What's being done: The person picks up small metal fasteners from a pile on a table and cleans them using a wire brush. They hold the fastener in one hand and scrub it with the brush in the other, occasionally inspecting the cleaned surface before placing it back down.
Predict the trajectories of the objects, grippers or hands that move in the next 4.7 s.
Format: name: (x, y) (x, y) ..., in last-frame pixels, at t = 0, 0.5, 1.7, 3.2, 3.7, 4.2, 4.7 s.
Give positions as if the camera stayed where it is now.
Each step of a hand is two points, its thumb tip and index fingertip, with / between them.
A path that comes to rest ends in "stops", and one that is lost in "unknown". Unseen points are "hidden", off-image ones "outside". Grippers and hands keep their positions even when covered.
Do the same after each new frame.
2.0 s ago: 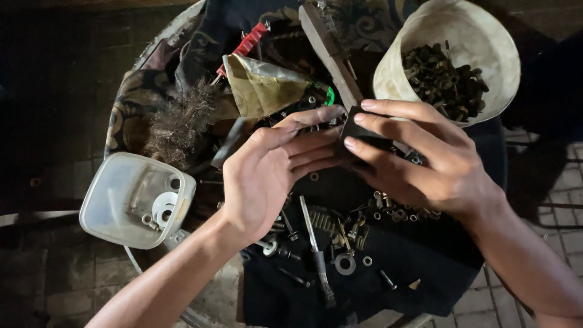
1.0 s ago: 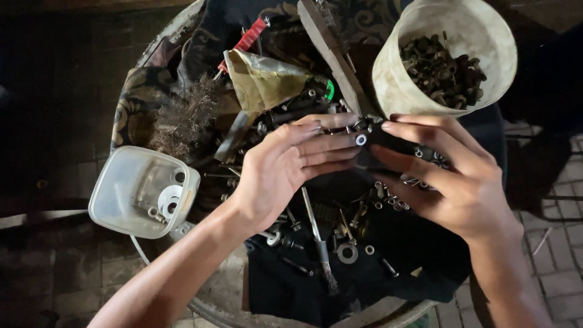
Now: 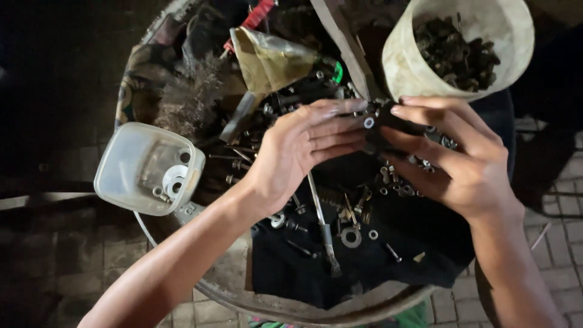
black rectangular block: (394, 125) (385, 119) (393, 118) (397, 106) (394, 116) (393, 114) (387, 106)
left hand: (315, 105)/(361, 105) (330, 105)/(362, 102) (342, 114)/(369, 109) (339, 113)/(369, 106) (341, 123)/(368, 113) (336, 118)/(369, 110) (330, 107)/(366, 102)
right hand: (381, 149)/(388, 130) (376, 140)/(382, 126) (382, 141)/(383, 123) (384, 134)/(383, 115) (385, 148)/(381, 124) (389, 148)/(382, 121) (377, 134)/(378, 114)

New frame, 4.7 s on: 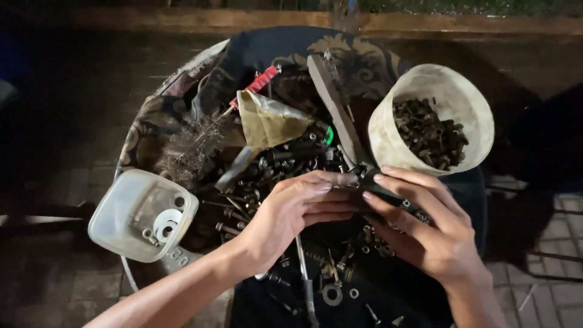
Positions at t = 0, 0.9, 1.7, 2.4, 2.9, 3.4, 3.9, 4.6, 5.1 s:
black rectangular block: (376, 189) (377, 191) (377, 191) (384, 192) (387, 196) (384, 196) (388, 195) (386, 185) (389, 191)
right hand: (367, 212)/(368, 196) (371, 213)/(370, 199) (368, 217)/(370, 199) (381, 219)/(379, 202) (377, 222)/(379, 204) (377, 222)/(375, 201) (381, 223)/(379, 199) (380, 215)/(374, 187) (386, 219)/(379, 196)

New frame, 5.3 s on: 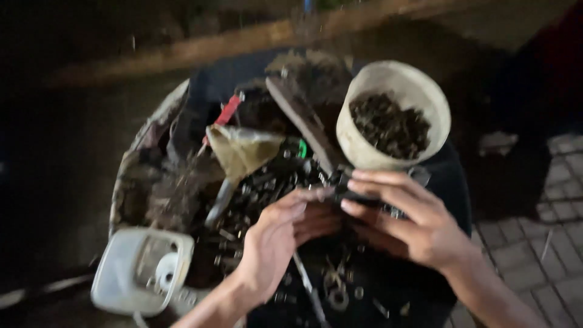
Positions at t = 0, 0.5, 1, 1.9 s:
black rectangular block: (353, 197) (356, 189) (352, 184) (347, 196)
small silver washer: (321, 198) hidden hidden (309, 199)
right hand: (355, 227)/(344, 202) (356, 215)/(346, 194) (353, 210)/(340, 191) (345, 219)/(339, 203)

